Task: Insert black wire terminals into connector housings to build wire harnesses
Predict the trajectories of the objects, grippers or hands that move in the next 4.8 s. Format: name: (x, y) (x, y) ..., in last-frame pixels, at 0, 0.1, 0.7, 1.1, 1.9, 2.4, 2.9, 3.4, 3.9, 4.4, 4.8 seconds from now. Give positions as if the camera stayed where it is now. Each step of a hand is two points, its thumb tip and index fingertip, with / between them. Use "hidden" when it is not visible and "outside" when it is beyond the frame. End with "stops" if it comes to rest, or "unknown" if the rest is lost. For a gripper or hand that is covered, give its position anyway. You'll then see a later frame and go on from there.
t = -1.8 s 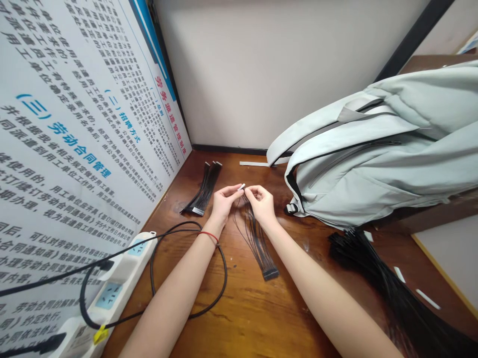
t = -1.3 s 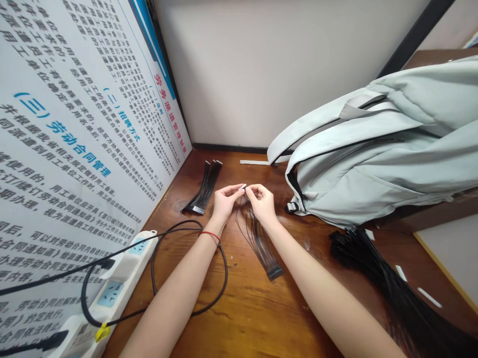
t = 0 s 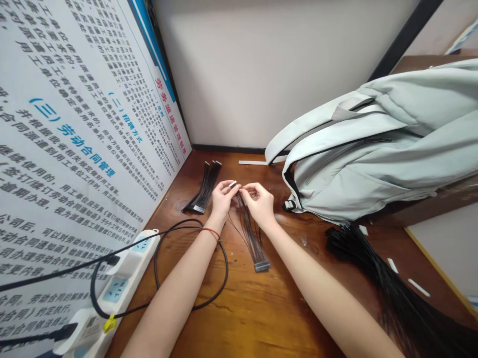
right hand: (244, 188)/(244, 188) (255, 180)/(253, 180) (244, 192)/(246, 195) (241, 184)/(242, 185) (239, 185)/(241, 187) stops

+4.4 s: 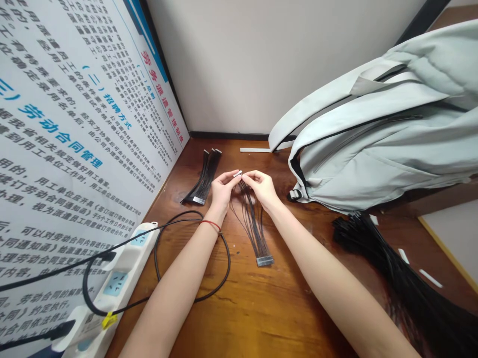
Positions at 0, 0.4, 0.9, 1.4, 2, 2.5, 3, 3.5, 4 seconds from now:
right hand: (241, 176)/(243, 178) (241, 176)/(243, 178) (243, 175)/(244, 178) (243, 177)/(244, 179) (268, 202)/(267, 205) (268, 240)/(278, 247) (264, 240)/(272, 248) (261, 240)/(272, 247) (263, 232)/(265, 226)

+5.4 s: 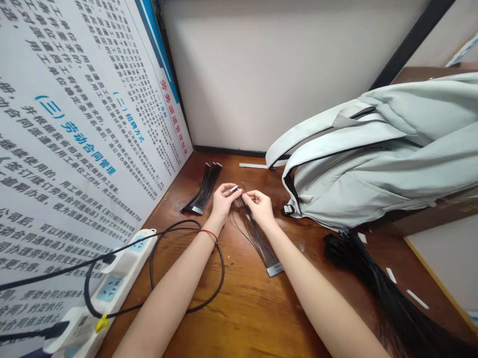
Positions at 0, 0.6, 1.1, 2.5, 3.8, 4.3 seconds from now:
black wire harness with connectors: (255, 233) (258, 240) (258, 242) (256, 242) (254, 240) (254, 238)
left hand: (243, 191)/(235, 187) (248, 195)/(242, 191) (249, 196)/(246, 191) (249, 196)/(245, 191) (247, 195)/(243, 189) (245, 194)/(242, 188)
right hand: (242, 194)/(243, 197) (247, 191)/(244, 192) (247, 192)/(246, 194) (247, 192)/(247, 194) (246, 193)/(246, 197) (254, 190)/(251, 194)

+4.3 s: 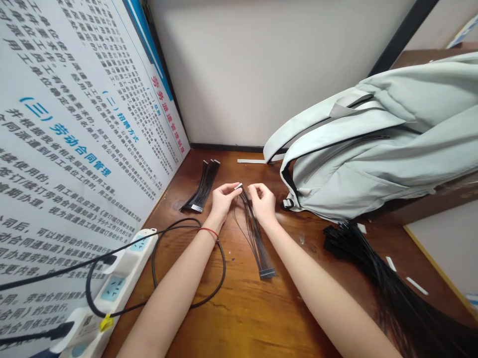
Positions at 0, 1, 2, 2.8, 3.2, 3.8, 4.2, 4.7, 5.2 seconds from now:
black wire harness with connectors: (254, 233) (253, 233) (254, 233) (254, 235) (255, 237) (256, 239) (254, 236) (243, 236) (241, 228)
left hand: (244, 190)/(240, 184) (244, 190)/(239, 185) (245, 190)/(241, 185) (246, 191)/(242, 187) (248, 193)/(244, 189) (249, 195)/(244, 190) (246, 191)/(244, 182) (245, 189)/(240, 179) (253, 195)/(252, 193)

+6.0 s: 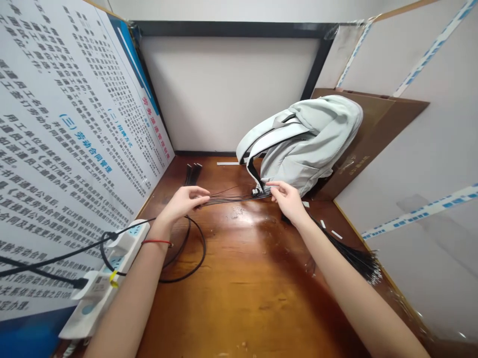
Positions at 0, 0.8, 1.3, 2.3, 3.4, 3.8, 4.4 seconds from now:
left hand: (213, 200)/(210, 195) (201, 192)/(197, 194) (198, 192)/(195, 194) (205, 198)/(202, 198) (201, 196)/(202, 196) stops
right hand: (269, 187)/(266, 184) (261, 193)/(262, 198) (263, 191)/(263, 196) (265, 194)/(264, 197) (264, 194)/(262, 196) stops

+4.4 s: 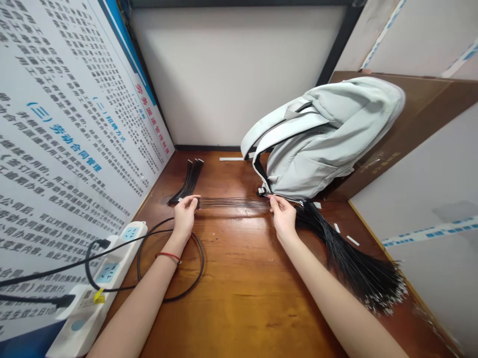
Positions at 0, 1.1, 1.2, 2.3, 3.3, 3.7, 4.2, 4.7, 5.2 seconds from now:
left hand: (199, 198)/(200, 197) (202, 211)/(215, 207) (204, 212)/(216, 211) (219, 225)/(215, 210) (219, 225)/(218, 211) (219, 225)/(212, 206) (219, 225)/(215, 209) (219, 225)/(219, 208) (220, 226)/(220, 205)
right hand: (271, 196)/(267, 196) (267, 204)/(263, 205) (268, 204)/(263, 204) (225, 221)/(228, 203) (258, 216)/(260, 201) (260, 215)/(263, 200) stops

